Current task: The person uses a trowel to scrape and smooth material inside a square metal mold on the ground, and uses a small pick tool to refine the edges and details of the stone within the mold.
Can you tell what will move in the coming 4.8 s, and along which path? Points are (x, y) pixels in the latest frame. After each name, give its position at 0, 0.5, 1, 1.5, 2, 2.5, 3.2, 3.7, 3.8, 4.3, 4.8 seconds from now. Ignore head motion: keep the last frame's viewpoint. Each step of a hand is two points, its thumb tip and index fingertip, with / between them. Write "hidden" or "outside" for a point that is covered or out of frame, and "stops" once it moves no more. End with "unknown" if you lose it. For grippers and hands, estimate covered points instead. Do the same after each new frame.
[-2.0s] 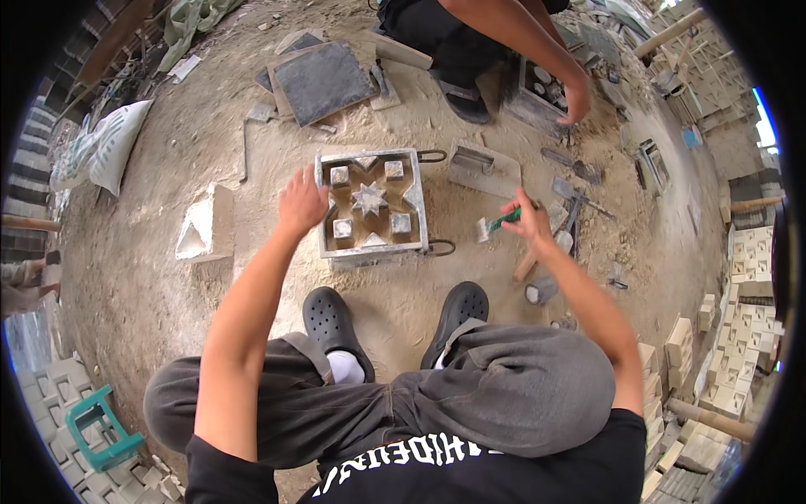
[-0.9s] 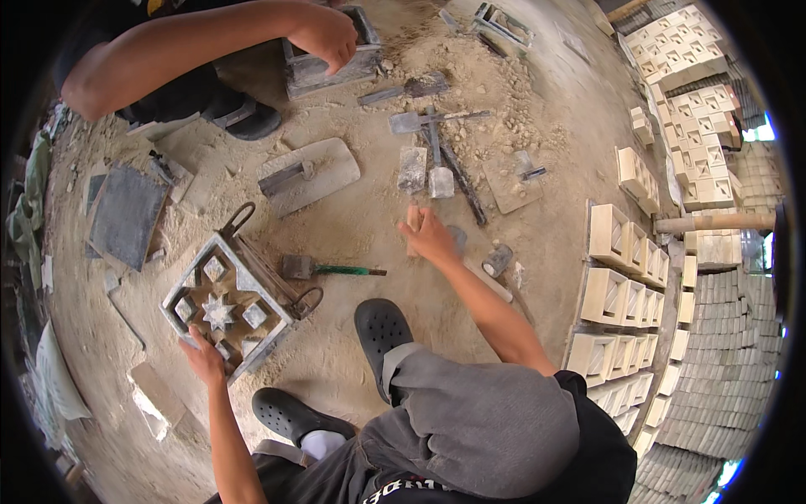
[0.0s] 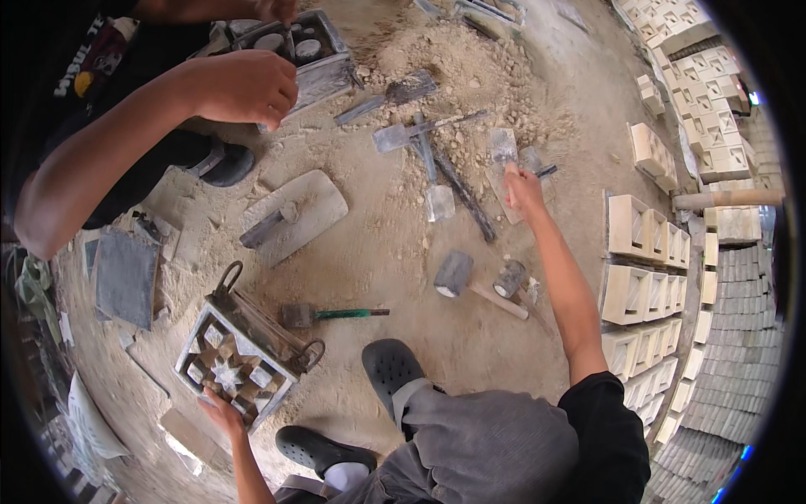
small wooden-handled trowel: (508, 163) (501, 102) (498, 111) (540, 141) (367, 251) (239, 397) (244, 401) (245, 401) (248, 396) (241, 399) (229, 390)
right hand: (507, 173)/(508, 173) (502, 99)/(499, 106) (503, 119)/(499, 122) (551, 155)/(546, 147) (405, 250)/(395, 224) (270, 378)/(260, 360) (268, 381)/(259, 361) (270, 385)/(263, 362) (276, 378)/(270, 357) (258, 381)/(256, 360) (256, 377)/(248, 354)

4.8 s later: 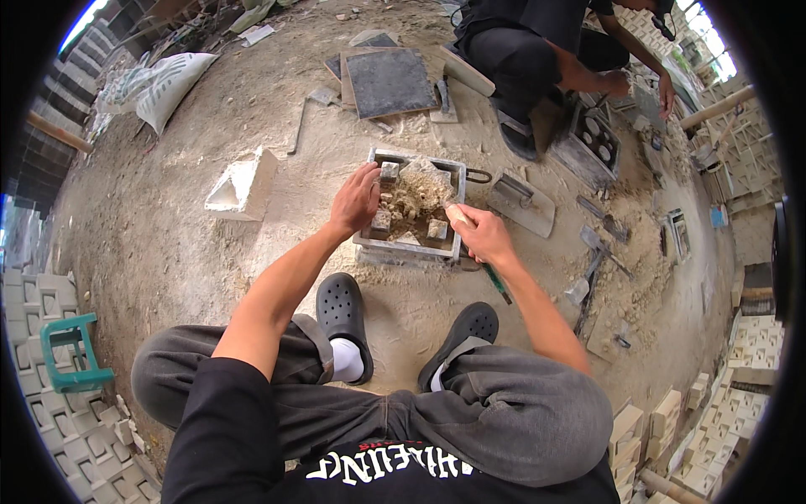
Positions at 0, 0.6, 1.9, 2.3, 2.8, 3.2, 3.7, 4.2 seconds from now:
small wooden-handled trowel: (445, 203) (436, 212) (476, 203) (464, 205) (469, 201) (437, 191) (448, 189) (445, 187)
left hand: (377, 186)/(378, 169) (364, 186)/(360, 166) (424, 180)/(419, 174) (393, 171)/(392, 167) (417, 174)/(403, 167) (397, 175)/(386, 157) (391, 184)/(388, 158) (379, 181)/(379, 173)
right hand: (453, 224)/(454, 211) (449, 237)/(449, 217) (481, 235)/(490, 215) (470, 234)/(478, 213) (475, 235)/(483, 213) (446, 219)/(451, 196) (454, 217)/(458, 194) (451, 225)/(450, 200)

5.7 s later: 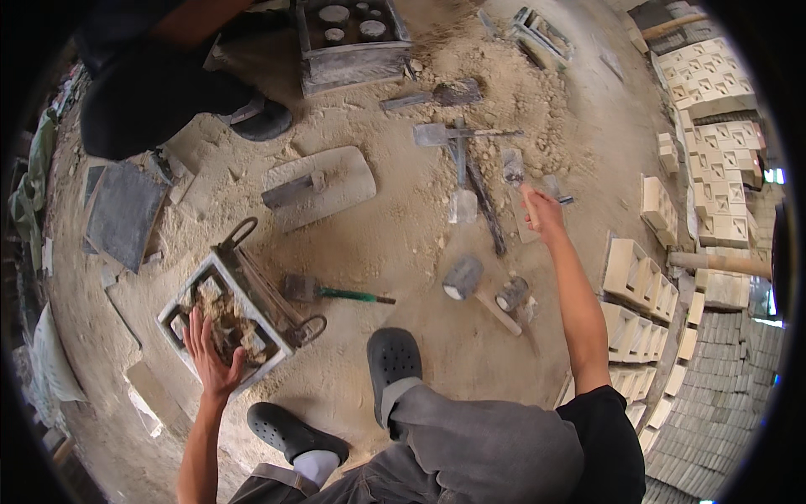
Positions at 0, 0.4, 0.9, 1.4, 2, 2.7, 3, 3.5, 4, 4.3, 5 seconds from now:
small wooden-handled trowel: (520, 183) (527, 128) (543, 156) (474, 207) (251, 340) (234, 344) (246, 349) (242, 363) (255, 339) (272, 330) (271, 329)
left hand: (241, 346)/(207, 315) (241, 347)/(209, 317) (287, 360)/(251, 316) (262, 373)/(225, 335) (158, 310)/(170, 286) (167, 325)/(179, 297) (192, 356)/(188, 327) (257, 370)/(188, 359) (263, 363)/(196, 345) (270, 360)/(202, 338) (286, 353)/(211, 335)
right hand: (529, 192)/(528, 190) (535, 135)/(528, 135) (552, 168)/(549, 163) (503, 226)/(496, 207) (272, 347)/(267, 326) (247, 351)/(247, 327) (264, 355)/(259, 334) (254, 367)/(254, 342) (269, 345)/(273, 321) (294, 332)/(289, 313) (306, 334)/(290, 315)

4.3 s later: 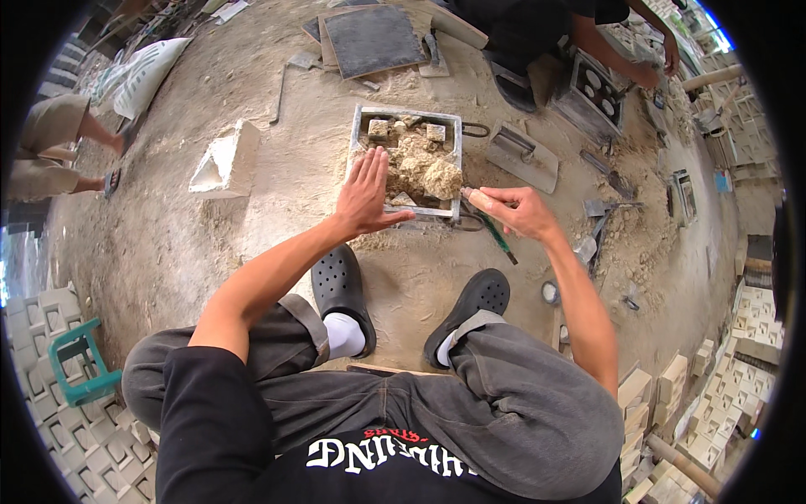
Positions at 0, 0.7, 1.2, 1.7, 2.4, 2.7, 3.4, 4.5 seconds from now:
small wooden-handled trowel: (461, 190) (460, 190) (457, 194) (458, 198) (484, 190) (465, 210) (450, 163) (484, 210)
left hand: (412, 216)/(380, 152) (430, 221)/(395, 155) (429, 220)/(390, 155) (429, 218)/(386, 156) (439, 226)/(419, 161) (401, 194)/(380, 134) (419, 200)/(382, 152) (417, 211)/(393, 171)
right hand: (486, 201)/(480, 193) (483, 213)/(482, 193) (479, 222)/(478, 203) (481, 225)/(476, 207) (500, 219)/(501, 202) (481, 241)/(482, 220) (463, 188)/(462, 170) (499, 244)/(499, 223)

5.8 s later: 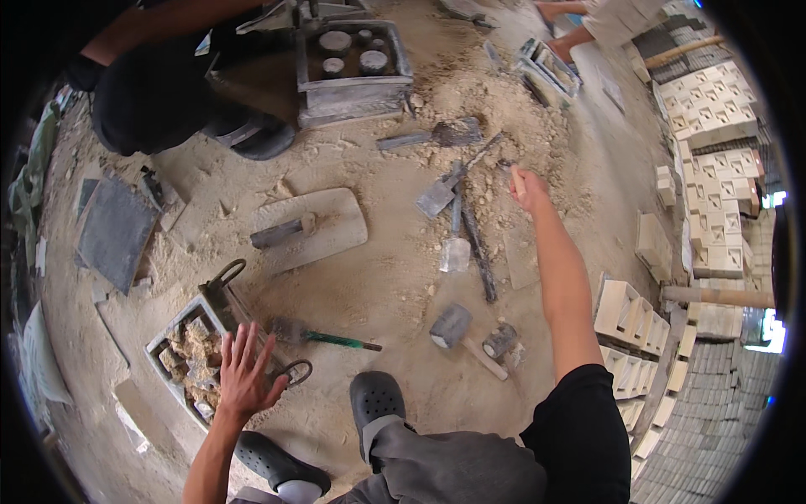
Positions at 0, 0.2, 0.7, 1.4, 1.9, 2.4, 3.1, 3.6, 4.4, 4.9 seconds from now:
small wooden-handled trowel: (509, 168) (502, 174) (522, 209) (224, 385) (182, 387) (208, 391) (232, 362) (247, 371) (343, 378) (347, 382)
left hand: (283, 377)/(268, 334) (267, 369)/(237, 325) (237, 370)/(199, 334) (131, 351)/(148, 323) (137, 352)/(152, 324) (160, 340)/(153, 316) (168, 326)/(177, 295) (186, 316)/(177, 285) (191, 338)/(179, 339) (174, 349)/(166, 346)
right hand: (518, 168)/(512, 173) (512, 180)/(507, 182) (538, 228)/(536, 220) (244, 391)/(244, 370) (186, 386)/(204, 382) (215, 397)/(223, 382) (249, 362)/(248, 352) (278, 375)/(270, 363) (377, 393)/(365, 380) (377, 397)/(367, 383)

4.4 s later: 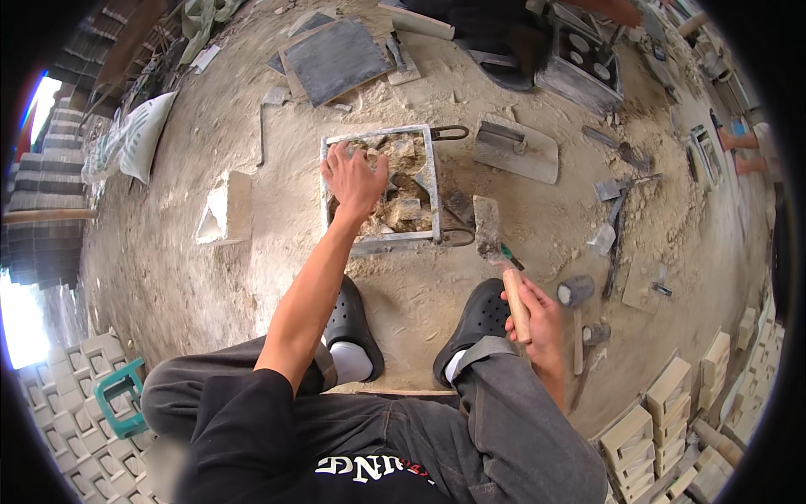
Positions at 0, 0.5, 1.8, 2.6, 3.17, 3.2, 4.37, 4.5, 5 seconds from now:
small wooden-handled trowel: (501, 261) (500, 267) (464, 222) (505, 239) (628, 262) (630, 259) (636, 242) (620, 253) (474, 219)
left hand: (381, 158)/(363, 155) (359, 155)/(346, 152) (411, 231)/(371, 214) (425, 197)/(394, 185) (399, 185)/(391, 178) (398, 185)/(390, 178) (397, 188)/(392, 183) (392, 178)/(391, 172) (420, 219)/(370, 179)
right hand: (524, 286)/(514, 276) (519, 292)/(511, 282) (487, 260)/(483, 234) (516, 276)/(522, 252) (632, 269)/(628, 271) (636, 265)/(632, 268) (630, 246)/(629, 248) (624, 274)/(624, 268) (497, 250)/(501, 227)

